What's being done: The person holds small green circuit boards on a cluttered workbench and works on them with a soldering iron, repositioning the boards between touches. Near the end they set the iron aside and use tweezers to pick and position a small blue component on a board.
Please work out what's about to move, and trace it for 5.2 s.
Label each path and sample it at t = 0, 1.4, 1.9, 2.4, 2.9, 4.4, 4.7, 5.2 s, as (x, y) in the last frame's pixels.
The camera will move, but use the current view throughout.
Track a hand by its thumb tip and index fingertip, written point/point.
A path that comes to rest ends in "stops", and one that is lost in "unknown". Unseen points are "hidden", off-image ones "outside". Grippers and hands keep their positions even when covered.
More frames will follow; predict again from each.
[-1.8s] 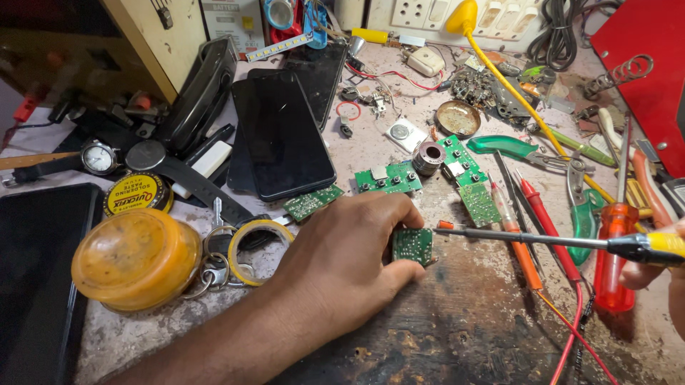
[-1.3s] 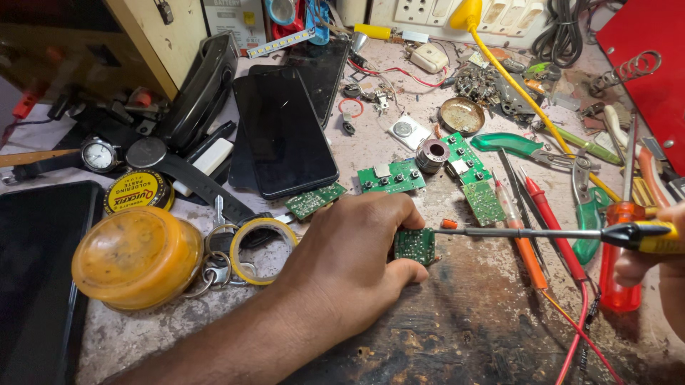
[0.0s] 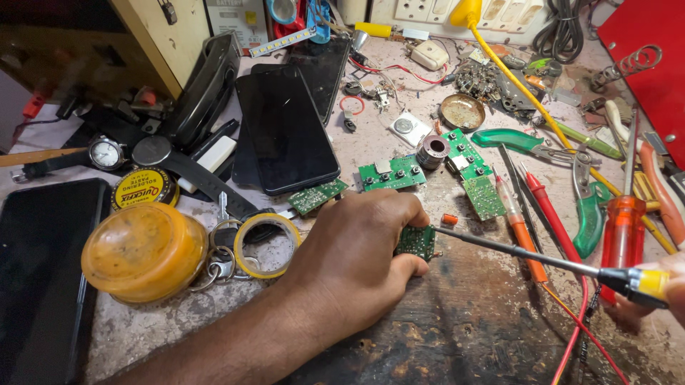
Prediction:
yellow-handled soldering iron: (619, 279) (598, 259) (583, 259) (639, 167) (619, 134) (527, 207) (678, 145) (650, 86)
small green circuit board with blue component: (416, 242) (411, 217) (402, 214) (407, 206) (417, 188) (472, 237) (436, 224) (426, 222)
left hand: (427, 270)/(418, 228) (423, 243)/(408, 203) (413, 239)/(402, 197) (401, 208)/(393, 190) (417, 207)/(406, 175) (457, 236)/(455, 220) (436, 232)/(435, 207) (417, 238)/(406, 215)
right hand: (637, 285)/(621, 285) (651, 271)/(643, 261) (621, 261)/(633, 250) outside/(676, 151) outside/(636, 114) (461, 282)/(523, 215) (673, 217)/outside outside/(661, 93)

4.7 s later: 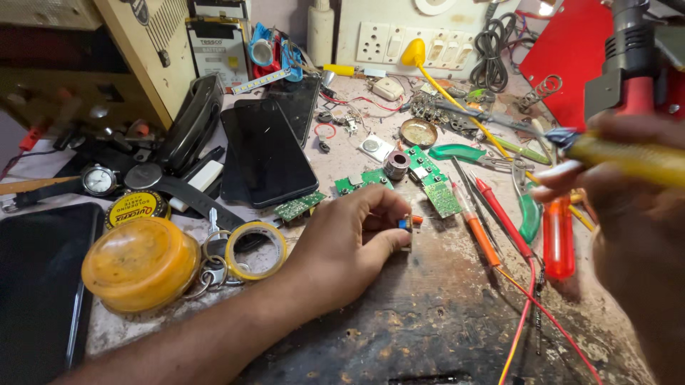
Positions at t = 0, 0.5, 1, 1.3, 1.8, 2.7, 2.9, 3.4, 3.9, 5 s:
yellow-handled soldering iron: (583, 147) (560, 106) (551, 186) (557, 191) (582, 169) (552, 194) (553, 194) (549, 189) (549, 182) (565, 177)
left hand: (408, 239)/(406, 216) (392, 246)/(381, 226) (393, 256)/(390, 222) (388, 252)/(381, 209) (390, 230)/(387, 209) (384, 248)/(385, 206) (383, 247)/(385, 207) (382, 248)/(380, 203) (394, 242)/(382, 207) (399, 230)/(403, 191)
right hand: (589, 202)/(597, 150) (602, 84)/(570, 111) (576, 158)/(573, 185) (587, 165)/(584, 191) (619, 142)/(607, 172) (592, 171)/(580, 193) (596, 171)/(585, 193) (593, 170)/(581, 190) (593, 160)/(582, 185) (613, 154)/(589, 183)

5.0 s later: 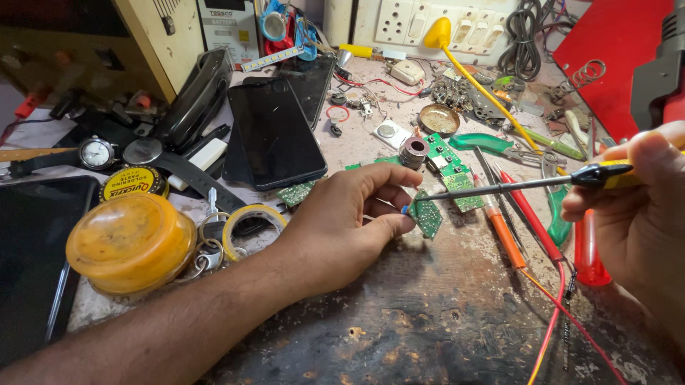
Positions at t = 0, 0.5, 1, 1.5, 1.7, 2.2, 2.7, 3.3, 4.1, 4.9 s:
yellow-handled soldering iron: (597, 176) (598, 177) (594, 177) (597, 175) (591, 175) (578, 179) (575, 183) (575, 191) (571, 203) (555, 205)
small green circuit board with blue component: (425, 215) (412, 209) (409, 204) (423, 210) (420, 211) (417, 207) (415, 207) (415, 207) (409, 200) (403, 201)
left hand: (411, 225)/(417, 183) (408, 222)/(409, 184) (405, 219)/(403, 187) (407, 221)/(409, 186) (405, 222)/(408, 188) (404, 225)/(409, 186) (400, 228)/(403, 166) (402, 225)/(403, 164) (401, 214)/(385, 176) (383, 214)/(376, 178)
right hand: (657, 152)/(624, 185) (658, 153)/(623, 186) (653, 151)/(622, 183) (655, 155)/(628, 183) (641, 152)/(622, 185) (618, 154)/(609, 183) (609, 156)/(605, 188) (614, 173)/(612, 196) (606, 188)/(612, 206) (590, 190)/(598, 206)

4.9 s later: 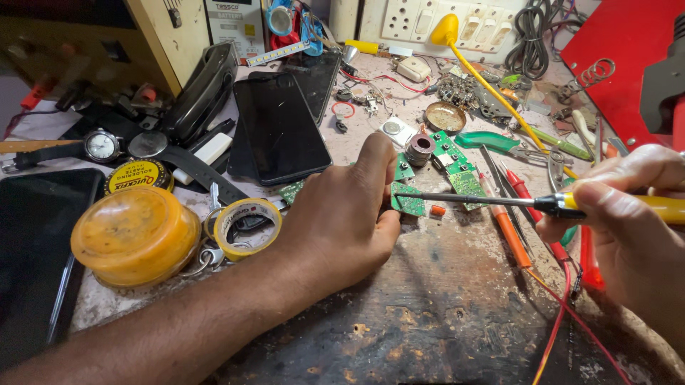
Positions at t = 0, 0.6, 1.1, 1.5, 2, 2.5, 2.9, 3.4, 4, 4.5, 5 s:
yellow-handled soldering iron: (561, 205) (560, 198) (565, 205) (568, 201) (579, 199) (585, 189) (588, 183) (605, 180) (601, 182) (584, 187) (581, 185)
left hand: (388, 211)/(381, 175) (384, 211)/(385, 171) (384, 214)/(388, 169) (388, 211)/(386, 167) (390, 214)/(391, 172) (398, 219)/(392, 172) (411, 216)/(401, 161) (413, 201)/(441, 153) (431, 218)/(450, 187) (403, 217)/(400, 157) (402, 217)/(388, 166)
right hand: (597, 190)/(604, 207) (595, 179)/(601, 196) (600, 185)/(606, 203) (615, 179)/(616, 202) (630, 170)/(623, 195) (626, 163)/(622, 195) (624, 157)/(617, 188) (646, 159)/(637, 184) (639, 161)/(628, 187) (623, 162)/(618, 189) (617, 159)/(614, 188)

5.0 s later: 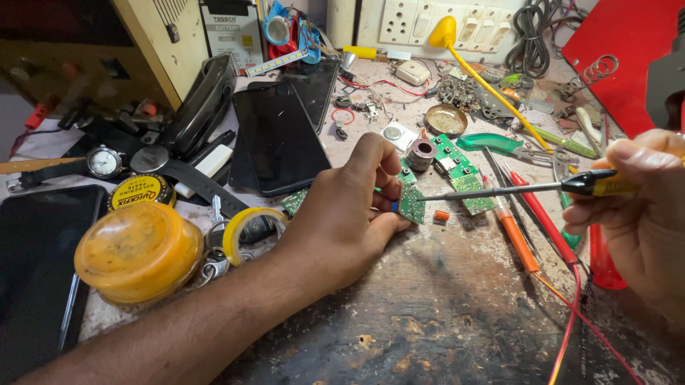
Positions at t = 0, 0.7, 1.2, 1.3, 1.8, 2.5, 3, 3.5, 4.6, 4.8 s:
yellow-handled soldering iron: (589, 183) (583, 186) (583, 185) (582, 186) (582, 187) (587, 199) (587, 217) (586, 214) (576, 217) (569, 213)
left hand: (406, 222)/(390, 171) (401, 220)/(401, 185) (400, 218)/(400, 185) (401, 220)/(401, 185) (401, 219)/(402, 183) (396, 217)/(398, 158) (397, 216)/(398, 157) (406, 220)/(398, 156) (408, 221)/(401, 149) (404, 218)/(396, 157)
right hand: (625, 156)/(622, 185) (622, 155)/(619, 188) (624, 156)/(616, 185) (623, 158)/(614, 184) (618, 165)/(616, 189) (627, 176)/(633, 193) (622, 205)/(626, 214) (624, 195)/(633, 208) (608, 204)/(624, 218) (606, 198)/(616, 215)

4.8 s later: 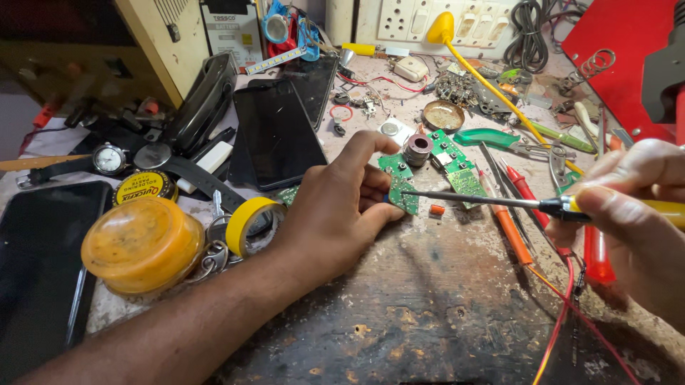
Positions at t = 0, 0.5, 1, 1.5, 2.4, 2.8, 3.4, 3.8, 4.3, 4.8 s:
yellow-handled soldering iron: (567, 207) (583, 193) (573, 198) (569, 218) (582, 213) (600, 205) (614, 188) (605, 187) (604, 190) (601, 196)
left hand: (402, 213)/(394, 153) (399, 215)/(395, 178) (403, 218)/(396, 182) (402, 217)/(398, 183) (400, 214)/(402, 182) (409, 211)/(411, 170) (404, 194)/(401, 175) (402, 197)/(398, 184) stops
right hand: (604, 192)/(614, 209) (631, 178)/(609, 196) (621, 178)/(612, 195) (594, 201)/(607, 207) (627, 201)/(599, 215) (643, 188)/(612, 212) (667, 175)/(639, 202) (657, 174)/(622, 197) (661, 178)/(628, 189) (645, 179)/(626, 203)

